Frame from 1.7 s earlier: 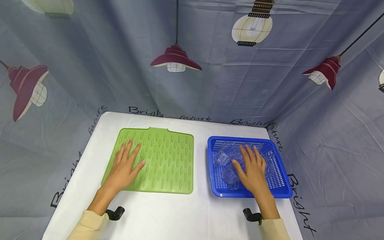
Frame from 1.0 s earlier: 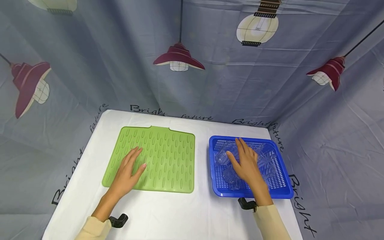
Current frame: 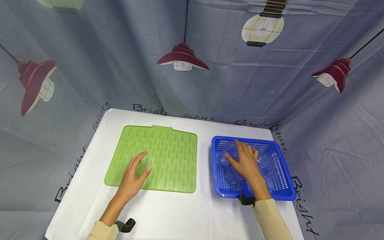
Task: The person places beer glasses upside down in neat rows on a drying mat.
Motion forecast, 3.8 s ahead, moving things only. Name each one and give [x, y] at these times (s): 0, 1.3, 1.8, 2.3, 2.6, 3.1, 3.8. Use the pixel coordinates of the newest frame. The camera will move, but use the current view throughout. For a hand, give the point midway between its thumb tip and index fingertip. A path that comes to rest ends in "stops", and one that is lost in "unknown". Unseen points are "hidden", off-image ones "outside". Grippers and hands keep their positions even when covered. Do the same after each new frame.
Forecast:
clear glass beer mug: [230, 154] [231, 154] [231, 153] [229, 151] [229, 149] [223, 150] [212, 149]
left hand: [154, 160] [158, 162] [158, 162] [155, 162] [154, 162] [155, 162] [162, 163]
right hand: [236, 148] [236, 148] [236, 147] [234, 145] [234, 144] [228, 143] [218, 142]

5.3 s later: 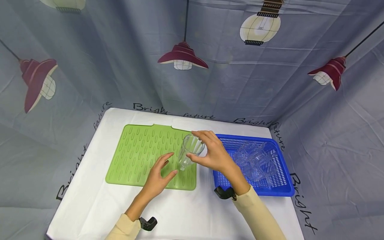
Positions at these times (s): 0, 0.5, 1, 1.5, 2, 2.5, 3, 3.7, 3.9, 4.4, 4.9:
clear glass beer mug: [190, 151] [187, 151] [183, 155] [180, 160] [180, 162] [181, 161] [183, 161] [185, 161] [186, 160] [187, 161] [174, 167]
left hand: [180, 162] [182, 162] [180, 162] [182, 165] [185, 168] [185, 168] [182, 168] [182, 167] [181, 167] [181, 166] [178, 163]
right hand: [195, 144] [191, 145] [186, 150] [182, 158] [182, 160] [183, 158] [190, 155] [201, 152] [202, 151] [205, 152] [205, 155]

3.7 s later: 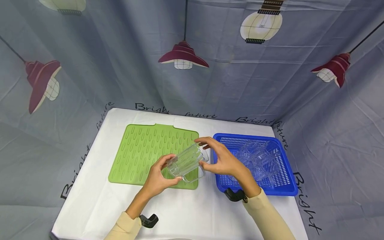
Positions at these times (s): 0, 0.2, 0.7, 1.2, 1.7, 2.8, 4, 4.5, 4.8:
clear glass beer mug: [187, 161] [188, 160] [189, 161] [175, 167] [175, 166] [162, 163] [147, 145] [145, 139] [144, 136]
left hand: [183, 167] [183, 167] [182, 166] [180, 163] [180, 163] [169, 158] [153, 140] [149, 136] [148, 132]
right hand: [202, 152] [203, 151] [206, 152] [206, 155] [209, 155] [234, 155] [242, 160] stops

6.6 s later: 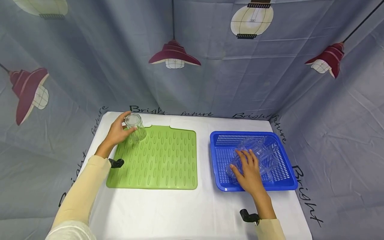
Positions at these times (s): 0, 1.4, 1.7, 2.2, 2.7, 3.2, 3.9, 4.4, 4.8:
clear glass beer mug: [239, 167] [239, 167] [239, 167] [239, 167] [239, 167] [238, 165] [238, 160] [236, 156] [233, 153]
left hand: [137, 120] [132, 126] [128, 133] [123, 152] [125, 155] stops
right hand: [239, 159] [241, 158] [241, 158] [242, 157] [245, 160] [244, 160] [244, 154] [240, 149] [236, 145]

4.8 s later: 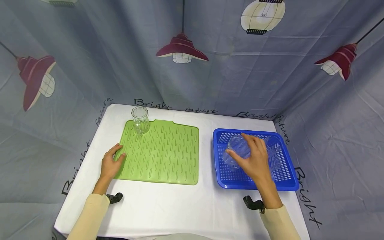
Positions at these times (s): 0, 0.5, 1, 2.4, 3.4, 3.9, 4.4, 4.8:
clear glass beer mug: [236, 151] [228, 149] [218, 149] [196, 148] [190, 147] [187, 148] [184, 152] [184, 152]
right hand: [240, 144] [232, 141] [221, 141] [198, 141] [191, 140] [188, 142] [184, 147] [184, 147]

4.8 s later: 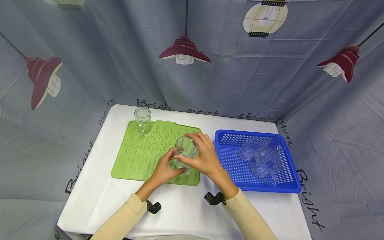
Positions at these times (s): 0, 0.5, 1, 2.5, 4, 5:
clear glass beer mug: [185, 152] [185, 152] [187, 153] [174, 161] [167, 152] [169, 136]
left hand: [189, 159] [185, 159] [184, 158] [181, 155] [175, 145] [176, 130]
right hand: [185, 147] [188, 146] [198, 142] [203, 144] [238, 145] [259, 146]

